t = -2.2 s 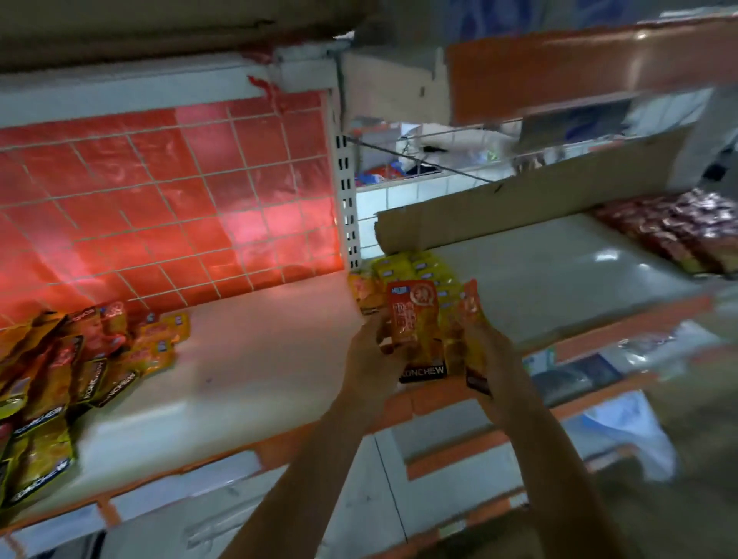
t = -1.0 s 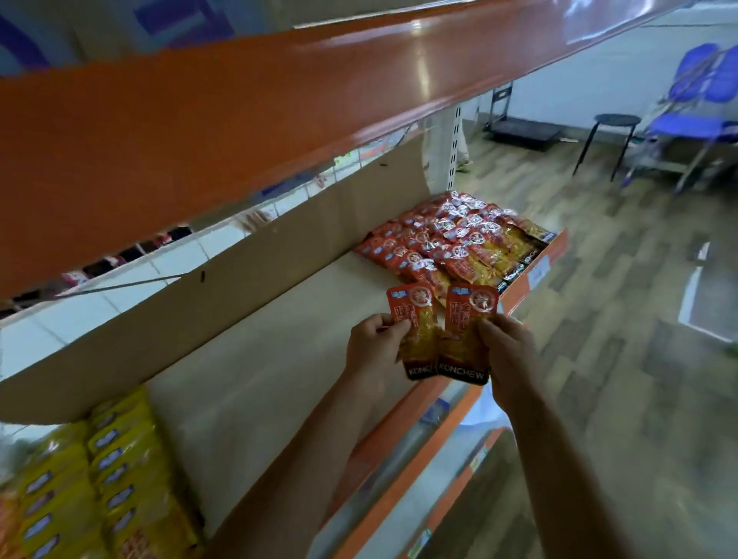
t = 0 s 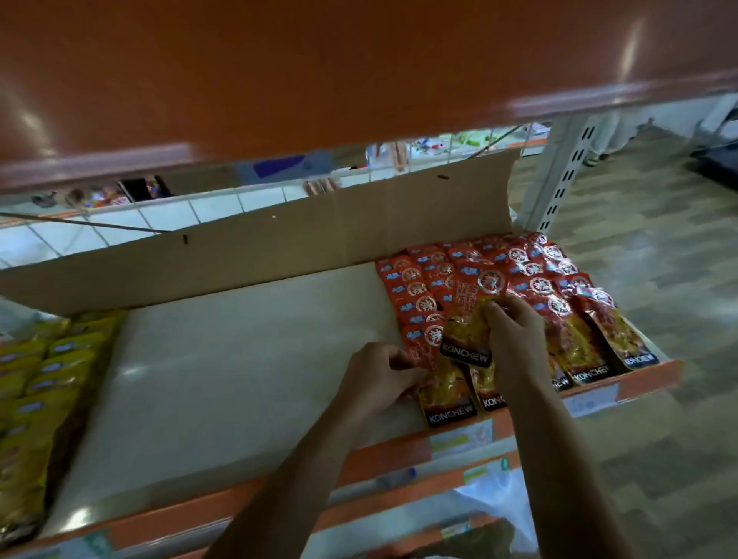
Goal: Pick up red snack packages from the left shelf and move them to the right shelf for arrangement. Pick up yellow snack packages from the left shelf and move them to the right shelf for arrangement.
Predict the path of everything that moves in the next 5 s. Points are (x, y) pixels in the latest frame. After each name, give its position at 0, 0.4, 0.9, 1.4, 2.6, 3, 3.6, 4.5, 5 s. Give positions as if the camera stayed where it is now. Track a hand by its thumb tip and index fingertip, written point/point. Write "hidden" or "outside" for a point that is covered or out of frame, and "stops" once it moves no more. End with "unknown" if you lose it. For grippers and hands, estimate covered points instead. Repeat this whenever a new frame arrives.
red snack packet: (473, 317) (482, 312) (390, 293) (370, 288) (332, 304) hidden hidden hidden hidden
left hand: (427, 370)/(416, 374) (414, 326)/(399, 341) (394, 313)/(369, 286) (371, 301)/(355, 287) (178, 394)/(164, 367) outside outside outside outside
right hand: (485, 303)/(473, 304) (493, 298)/(485, 300) (412, 294)/(411, 279) (399, 305)/(402, 285) (201, 394)/(203, 359) outside outside outside outside

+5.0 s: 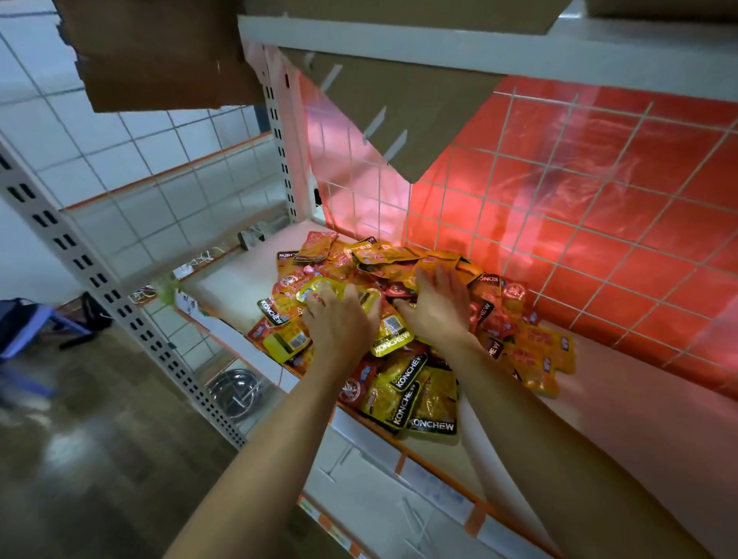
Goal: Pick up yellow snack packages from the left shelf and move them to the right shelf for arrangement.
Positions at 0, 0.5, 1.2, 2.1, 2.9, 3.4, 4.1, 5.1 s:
yellow snack packet: (334, 292) (371, 298) (449, 308) outside outside outside outside hidden
yellow snack packet: (390, 330) (430, 299) (495, 325) outside outside outside outside outside
left hand: (378, 297)/(351, 296) (386, 316)/(364, 279) (457, 303)/(466, 305) outside outside outside outside outside
right hand: (395, 297)/(419, 267) (430, 305)/(447, 279) (493, 354)/(499, 329) outside outside outside outside outside

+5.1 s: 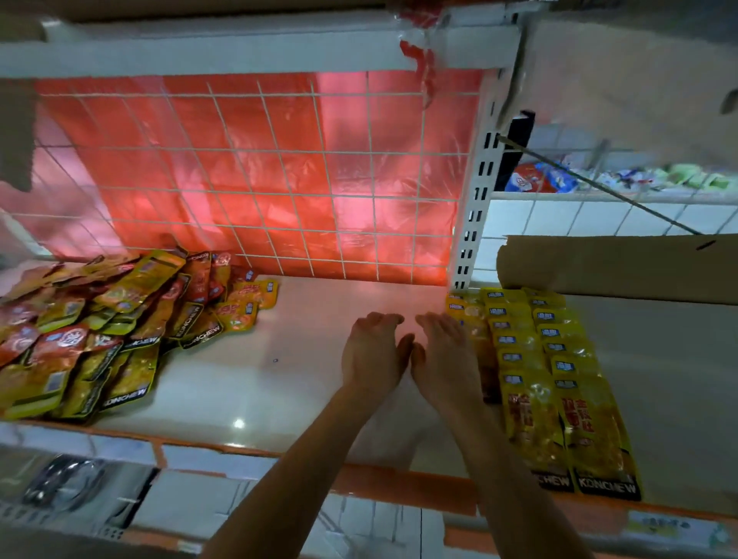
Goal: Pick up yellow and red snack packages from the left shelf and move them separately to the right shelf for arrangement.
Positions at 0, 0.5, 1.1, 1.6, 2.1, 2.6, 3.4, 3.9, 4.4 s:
yellow snack packet: (142, 280) (142, 280) (149, 274) (165, 262) (261, 300) (355, 324) (471, 371) (472, 375) (474, 369)
red snack packet: hidden hidden (143, 296) (175, 302) (287, 301) (398, 318) (564, 331) (562, 347) (587, 397)
left hand: (411, 332)/(401, 316) (240, 327)/(224, 304) (150, 292)/(124, 279) (165, 280)/(148, 261) (244, 314)/(249, 297) (354, 333)/(355, 307) (477, 364)/(460, 319) (478, 363)/(449, 341) (474, 356)/(455, 332)
right hand: (417, 342)/(418, 314) (254, 330)/(261, 305) (151, 321)/(185, 293) (201, 305)/(204, 300) (296, 319)/(314, 300) (408, 325)/(412, 325) (571, 349)/(581, 327) (575, 346)/(578, 352) (603, 373)/(602, 399)

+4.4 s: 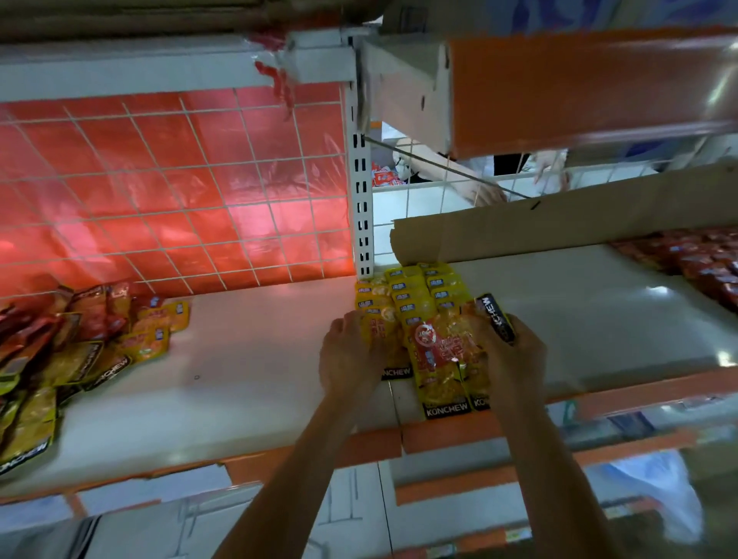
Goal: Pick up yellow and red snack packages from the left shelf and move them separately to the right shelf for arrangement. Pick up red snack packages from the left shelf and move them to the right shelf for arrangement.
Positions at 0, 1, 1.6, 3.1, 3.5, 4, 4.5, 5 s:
red snack packet: (459, 332) (644, 307) (673, 285) (658, 262) stops
left hand: (380, 326)/(362, 310) (631, 293)/(614, 297) (668, 283)/(672, 281) (651, 264)/(640, 268) (604, 288)/(593, 273) (412, 389)/(397, 369) (185, 447)/(143, 426) outside
right hand: (471, 312)/(475, 333) (676, 311)/(680, 297) (737, 290)/(729, 280) (707, 277)/(698, 262) (612, 303)/(603, 283) (425, 406)/(404, 374) (221, 453)/(212, 416) (47, 416)/(59, 386)

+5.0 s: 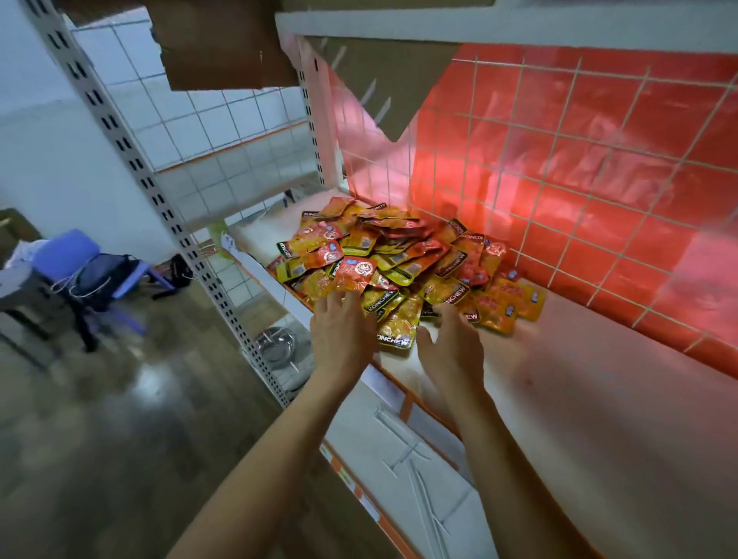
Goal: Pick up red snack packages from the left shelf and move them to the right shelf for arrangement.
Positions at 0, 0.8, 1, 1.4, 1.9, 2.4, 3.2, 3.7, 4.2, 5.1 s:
red snack packet: (349, 280) (349, 268) (383, 271) (447, 339) (590, 460) outside hidden hidden hidden hidden
red snack packet: (415, 264) (398, 258) (426, 280) (518, 366) outside hidden hidden hidden hidden hidden
left hand: (367, 318)/(354, 301) (345, 280)/(350, 270) (385, 274)/(374, 284) (440, 355)/(440, 334) (589, 471)/(589, 440) outside unknown
right hand: (422, 326)/(435, 307) (412, 280)/(404, 271) (443, 279)/(440, 270) (564, 359)/(565, 359) outside unknown

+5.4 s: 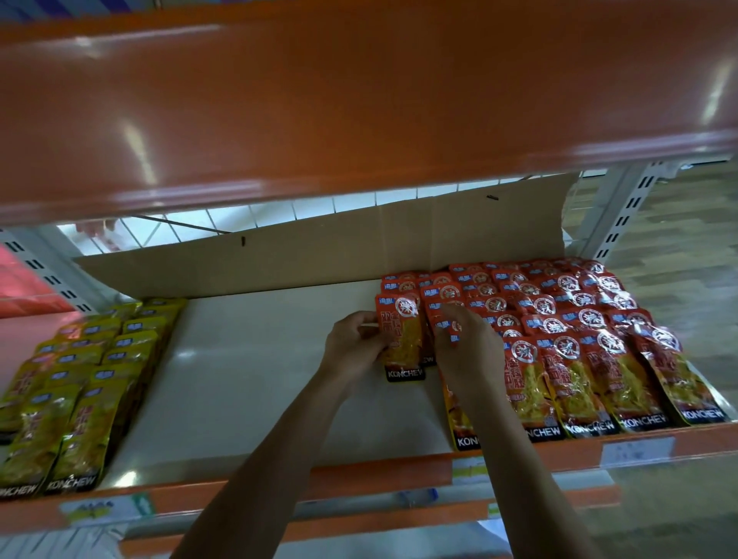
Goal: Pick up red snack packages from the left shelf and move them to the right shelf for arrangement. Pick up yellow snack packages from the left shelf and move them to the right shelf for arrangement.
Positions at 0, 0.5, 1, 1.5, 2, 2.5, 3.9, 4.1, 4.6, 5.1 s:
yellow snack packet: outside outside outside outside outside outside outside outside outside (10, 395)
left hand: (393, 331)/(388, 318) (404, 333)/(387, 324) (387, 331)/(372, 318) (172, 409)/(172, 390) outside outside outside outside outside outside
right hand: (440, 324)/(443, 300) (436, 336)/(437, 311) (408, 343)/(408, 319) (191, 418)/(190, 381) outside outside outside outside outside (16, 390)/(24, 395)

